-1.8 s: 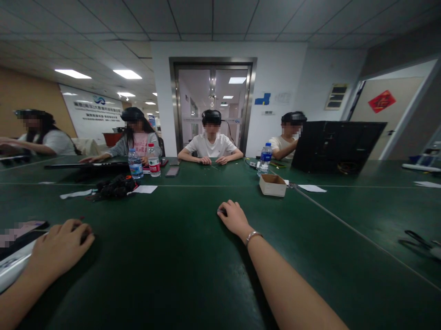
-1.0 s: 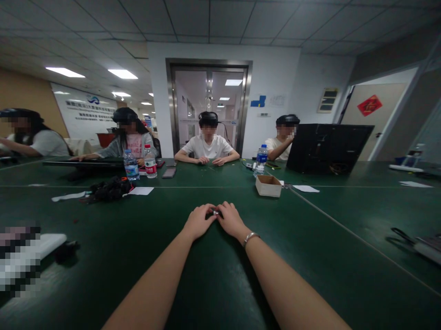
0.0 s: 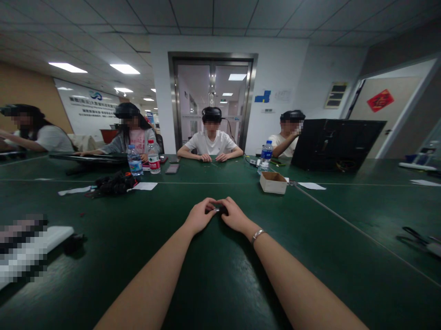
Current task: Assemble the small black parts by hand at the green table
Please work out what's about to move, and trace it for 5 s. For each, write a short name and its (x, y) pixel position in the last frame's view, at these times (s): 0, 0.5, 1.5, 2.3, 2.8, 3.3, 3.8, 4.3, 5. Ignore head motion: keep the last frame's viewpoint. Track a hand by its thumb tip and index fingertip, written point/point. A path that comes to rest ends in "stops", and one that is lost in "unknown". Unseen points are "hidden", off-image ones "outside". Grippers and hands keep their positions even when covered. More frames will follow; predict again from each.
small black plug with metal tip: (221, 210) (221, 206) (219, 207) (216, 205) (216, 203) (216, 204) (215, 205) (210, 204) (216, 205)
left hand: (215, 211)/(217, 204) (209, 204)/(212, 201) (211, 200)/(211, 205) (212, 206)/(212, 202) (213, 202)/(212, 200) (212, 202)/(211, 205) (210, 200)/(211, 207) (212, 205)/(213, 202) (213, 205)/(214, 204)
right hand: (223, 214)/(216, 204) (220, 212)/(217, 204) (219, 212)/(219, 204) (219, 207)/(218, 202) (219, 202)/(217, 202) stops

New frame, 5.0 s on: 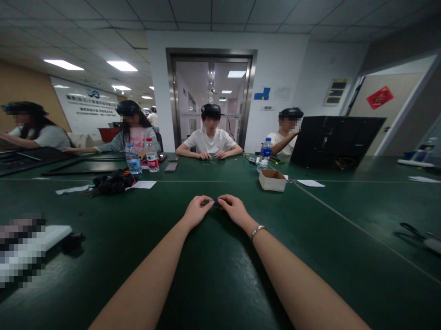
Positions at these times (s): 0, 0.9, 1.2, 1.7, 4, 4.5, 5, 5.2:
left hand: (212, 203)/(213, 202) (213, 201)/(211, 205) (213, 200)/(211, 207) (212, 200)/(212, 205) (214, 204)/(213, 208) (217, 205)/(215, 211) (214, 201)/(213, 211) (216, 204)/(214, 206)
right hand: (218, 201)/(216, 201) (218, 200)/(216, 201) (219, 200)/(216, 201) (219, 200)/(216, 201) (208, 211)/(201, 207) (218, 211)/(214, 208) stops

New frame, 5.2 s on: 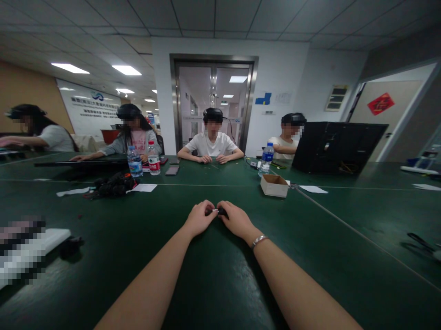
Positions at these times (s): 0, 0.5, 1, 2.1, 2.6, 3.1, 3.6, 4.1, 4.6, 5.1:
small black plug with metal tip: (218, 211) (220, 212) (220, 211) (250, 210) hidden hidden hidden hidden (363, 244) (363, 244)
small black plug with metal tip: (71, 247) (71, 247) (71, 247) (71, 247) hidden hidden hidden hidden hidden (214, 210)
left hand: (217, 210)/(215, 212) (213, 209)/(215, 206) (215, 210)/(216, 211) (195, 225)/(196, 215) (86, 249)/(94, 240) (95, 241)/(103, 235) (179, 218)/(184, 212) (197, 215)/(201, 212) (211, 202)/(215, 202) (211, 200)/(213, 199)
right hand: (222, 217)/(218, 211) (222, 216)/(219, 210) (222, 216)/(218, 210) (251, 212)/(251, 214) (338, 231)/(336, 236) unknown

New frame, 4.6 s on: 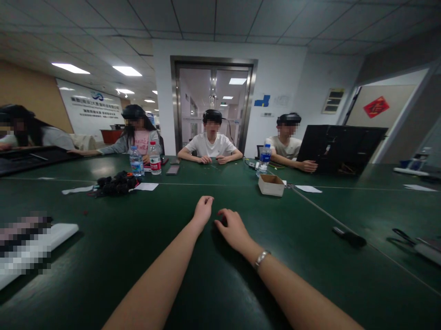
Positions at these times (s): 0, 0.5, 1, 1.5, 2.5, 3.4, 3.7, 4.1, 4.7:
left hand: (210, 200)/(214, 200) (210, 198)/(212, 197) (209, 198)/(205, 199) (210, 199)/(206, 197) (214, 202)/(209, 201) (213, 200)/(212, 200) (214, 200)/(211, 202) (213, 198)/(209, 206) (215, 201)/(213, 202)
right hand: (219, 221)/(219, 217) (210, 214)/(212, 209) (213, 212)/(213, 205) (215, 211)/(213, 203) (215, 205)/(218, 199) (218, 199)/(218, 201) stops

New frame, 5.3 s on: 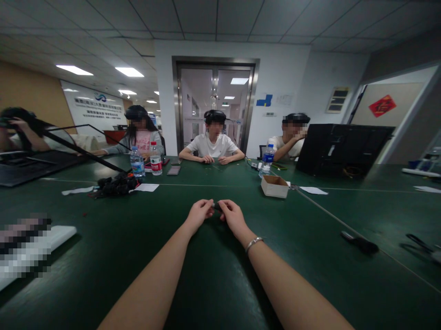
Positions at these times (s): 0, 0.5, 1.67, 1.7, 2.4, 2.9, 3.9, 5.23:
left hand: (214, 201)/(214, 204) (217, 203)/(214, 204) (216, 202)/(214, 204) (216, 203)/(214, 204) (216, 203)/(214, 202) (217, 201)/(213, 199) (216, 201)/(212, 211) (214, 199)/(214, 213)

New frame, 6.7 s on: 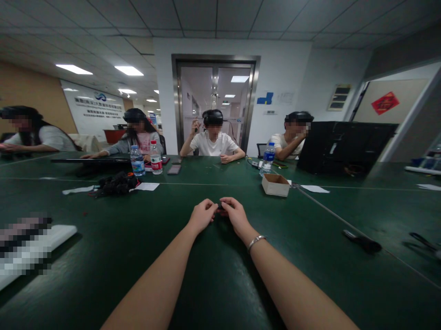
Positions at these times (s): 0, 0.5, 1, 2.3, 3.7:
small black plug with metal tip: (363, 241) (363, 241) (363, 241) hidden (218, 217)
left hand: (217, 203)/(216, 209) (215, 198)/(216, 213) (220, 206)/(221, 203) (77, 230)/(85, 227) (81, 241)/(89, 237)
right hand: (221, 203)/(221, 201) (221, 204)/(220, 201) (220, 201)/(220, 199) (339, 236)/(332, 233) (217, 219)/(212, 216)

